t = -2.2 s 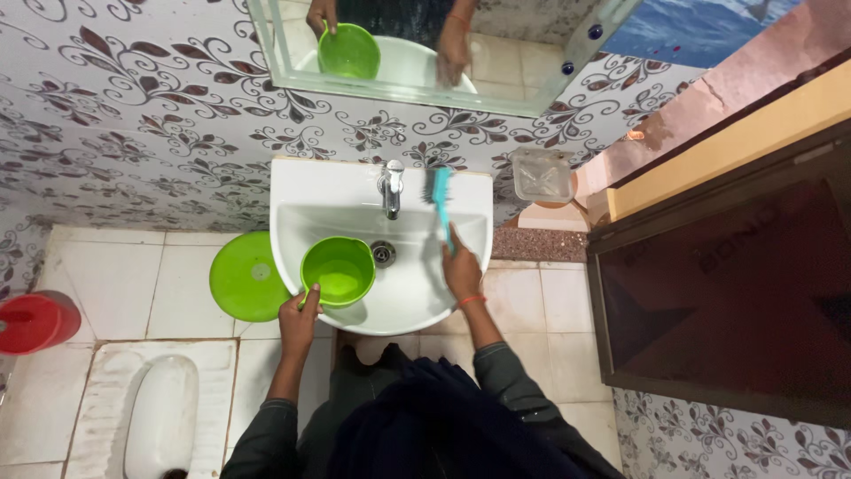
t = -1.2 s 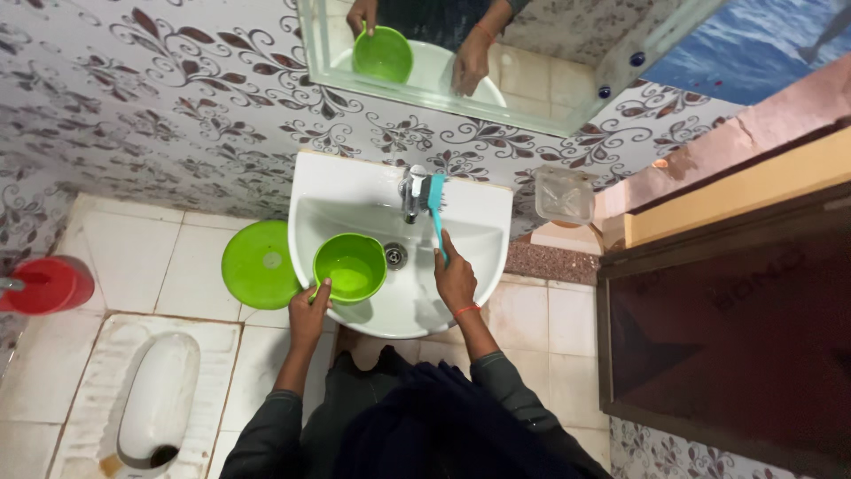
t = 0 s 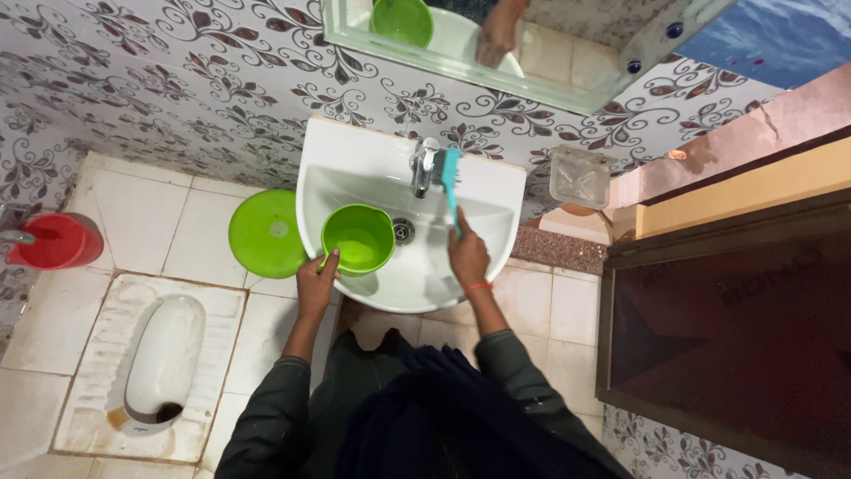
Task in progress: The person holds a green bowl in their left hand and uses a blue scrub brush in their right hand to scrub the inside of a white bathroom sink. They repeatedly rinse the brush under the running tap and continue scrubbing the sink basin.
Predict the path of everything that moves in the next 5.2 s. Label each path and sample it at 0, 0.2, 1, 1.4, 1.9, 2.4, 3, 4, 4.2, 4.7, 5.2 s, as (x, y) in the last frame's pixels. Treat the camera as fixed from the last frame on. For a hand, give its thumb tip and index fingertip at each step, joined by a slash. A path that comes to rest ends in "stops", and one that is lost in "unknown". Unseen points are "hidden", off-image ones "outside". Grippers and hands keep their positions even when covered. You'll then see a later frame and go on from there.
green plastic mug with handle: (358, 238) (359, 240) (360, 239) (363, 240) (360, 240) (362, 245) (372, 251) (365, 254) (356, 250) (359, 248) (371, 259)
turquoise scrub brush: (451, 190) (510, 202) (504, 192) (459, 195) (441, 196) (445, 228) (494, 206) (399, 264) (429, 242) (396, 272) (422, 259)
left hand: (337, 251)/(338, 276) (337, 253)/(341, 271) (338, 252)/(338, 277) (341, 253)/(340, 277) (339, 252)/(339, 278) (339, 259)/(338, 285) (356, 272)/(364, 295) (349, 277)/(362, 287) (339, 271)/(351, 289) (342, 269)/(349, 295) (362, 286)/(379, 306)
right hand: (452, 230)/(462, 208) (501, 236)/(512, 216) (493, 226)/(505, 207) (460, 236)/(469, 213) (437, 238)/(447, 214) (451, 268)/(456, 248) (499, 243)/(502, 220) (414, 277)/(407, 265) (444, 259)/(438, 251) (395, 280)/(392, 268) (446, 266)/(432, 255)

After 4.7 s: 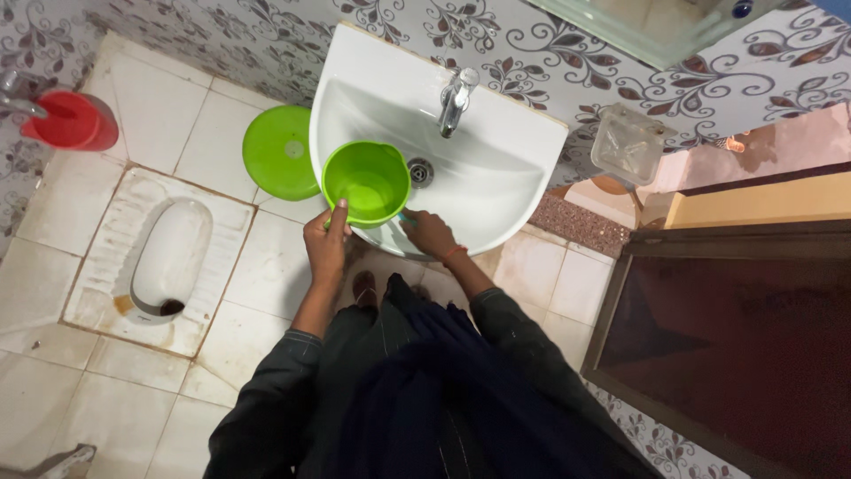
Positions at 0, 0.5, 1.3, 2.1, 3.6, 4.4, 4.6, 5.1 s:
green plastic mug with handle: (366, 182) (377, 197) (422, 231) (441, 240) (450, 251) (450, 244) (450, 241) (447, 237)
turquoise scrub brush: (404, 217) (435, 207) (471, 219) (456, 236) (463, 240) (467, 236) (468, 211) (465, 243)
left hand: (343, 202)/(348, 232) (362, 224)/(378, 250) (412, 263)/(430, 281) (430, 272)/(445, 291) (446, 281)/(457, 293) (440, 273)/(448, 286) (439, 271)/(447, 286) (435, 265)/(442, 283)
right hand: (402, 225)/(401, 212) (459, 219)/(446, 205) (501, 220)/(485, 216) (472, 241)/(459, 232) (476, 248)/(467, 240) (481, 239)/(466, 229) (485, 227)/(474, 216) (481, 250)/(470, 241)

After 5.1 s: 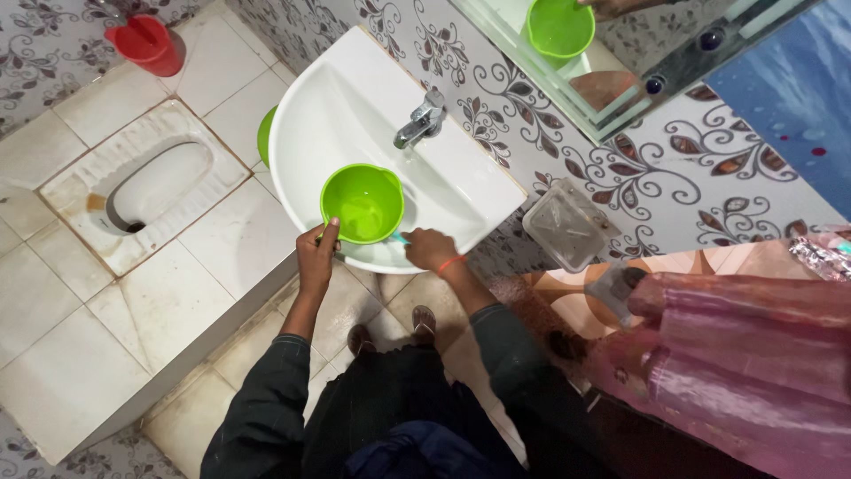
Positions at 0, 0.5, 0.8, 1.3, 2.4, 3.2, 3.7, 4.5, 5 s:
green plastic mug with handle: (362, 204) (355, 200) (351, 200) (350, 194) (346, 192) (348, 193) (346, 192) stops
turquoise scrub brush: (398, 237) (393, 236) (398, 224) (391, 227) (389, 223) (392, 225) (393, 223) (395, 219) (384, 230)
left hand: (335, 220)/(339, 245) (328, 217)/(333, 241) (323, 217)/(329, 241) (320, 210)/(328, 234) (317, 208)/(326, 230) (319, 209)/(328, 229) (317, 209)/(326, 232) stops
right hand: (409, 248)/(406, 239) (405, 249)/(398, 237) (398, 234)/(399, 224) (395, 236)/(392, 225) (388, 233)/(396, 234) (390, 237)/(395, 236) (400, 233)/(396, 221) (403, 230)/(398, 219) (397, 247)/(393, 231)

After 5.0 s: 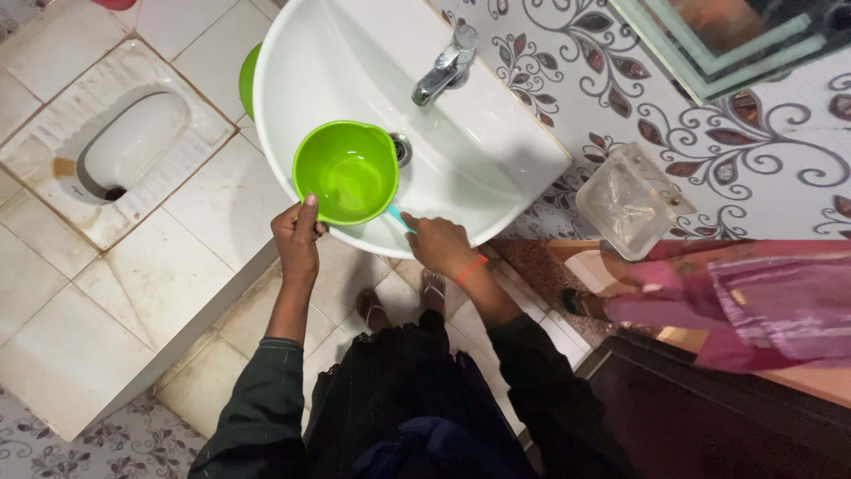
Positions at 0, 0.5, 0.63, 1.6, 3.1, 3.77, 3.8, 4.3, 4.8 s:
green plastic mug with handle: (346, 172) (336, 167) (337, 167) (318, 131) (308, 47) (323, 43) (325, 43) (330, 44) (359, 53)
turquoise scrub brush: (395, 214) (417, 162) (414, 178) (424, 155) (494, 116) (467, 114) (477, 115) (463, 98) (456, 94)
left hand: (310, 195)/(326, 221) (299, 193)/(318, 215) (301, 194)/(318, 216) (280, 165)/(297, 193) (257, 43)/(251, 84) (280, 44)/(272, 86) (280, 44)/(274, 85) (289, 48)/(295, 78) (316, 61)/(313, 106)
right hand: (411, 235)/(404, 214) (427, 193)/(427, 183) (429, 206)/(428, 193) (445, 203)/(445, 169) (463, 160)/(493, 144) (444, 165)/(471, 139) (452, 166)/(479, 141) (443, 150)/(468, 125) (430, 147)/(457, 120)

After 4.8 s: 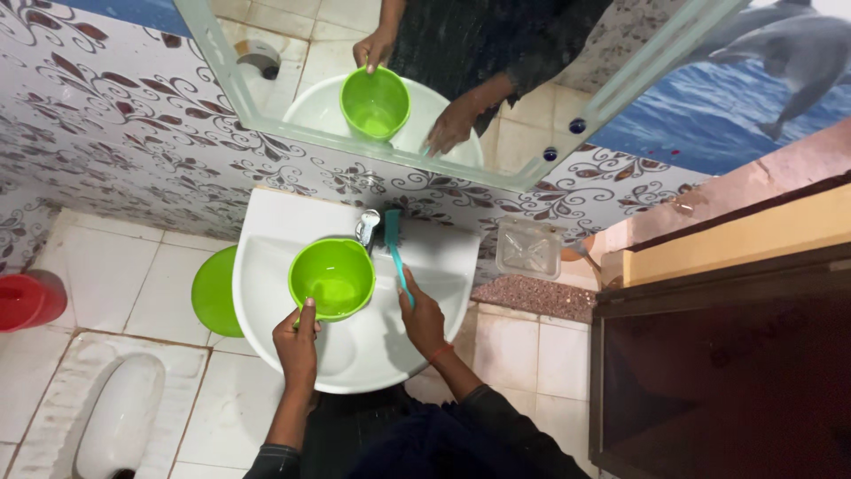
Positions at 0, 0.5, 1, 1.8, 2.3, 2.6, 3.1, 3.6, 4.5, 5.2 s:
green plastic mug with handle: (331, 278) (325, 272) (293, 274) (288, 276) (306, 291) (320, 297) (314, 294) (313, 290) (319, 300) (320, 299)
turquoise scrub brush: (396, 254) (401, 259) (376, 277) (430, 270) (388, 260) (460, 274) (424, 258) (388, 261) (410, 275) (405, 281)
left hand: (310, 301)/(321, 326) (296, 292)/(304, 315) (263, 291)/(269, 314) (260, 295)/(272, 318) (280, 309)/(288, 333) (292, 312)/(290, 344) (287, 313)/(290, 343) (287, 309)/(291, 340) (291, 316)/(288, 348) (293, 316)/(291, 348)
right hand: (401, 295)/(407, 268) (402, 296)/(411, 271) (370, 315)/(384, 293) (426, 311)/(439, 291) (388, 300)/(399, 277) (451, 311)/(464, 290) (424, 297)/(435, 275) (388, 300)/(398, 277) (408, 312)/(419, 291) (402, 323)/(413, 301)

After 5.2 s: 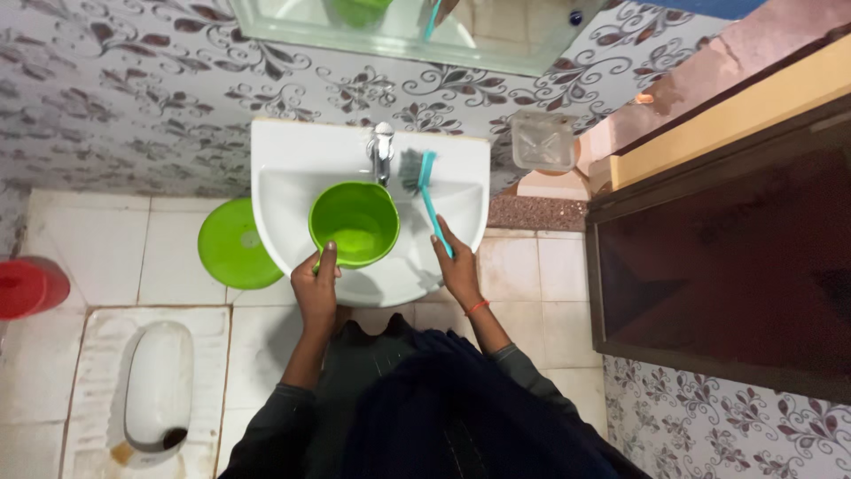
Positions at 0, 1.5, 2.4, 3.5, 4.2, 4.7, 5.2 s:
green plastic mug with handle: (354, 224) (337, 229) stops
turquoise scrub brush: (428, 200) (403, 143) (406, 165) (403, 148) (406, 151) (408, 144) (414, 180)
left hand: (331, 244)/(334, 277) (315, 253)/(320, 284) stops
right hand: (433, 240)/(438, 219) (420, 191)/(420, 162) (421, 215)/(423, 184) (417, 193)/(419, 165) (419, 197)/(421, 168) (421, 191)/(424, 164) (426, 223)/(429, 197)

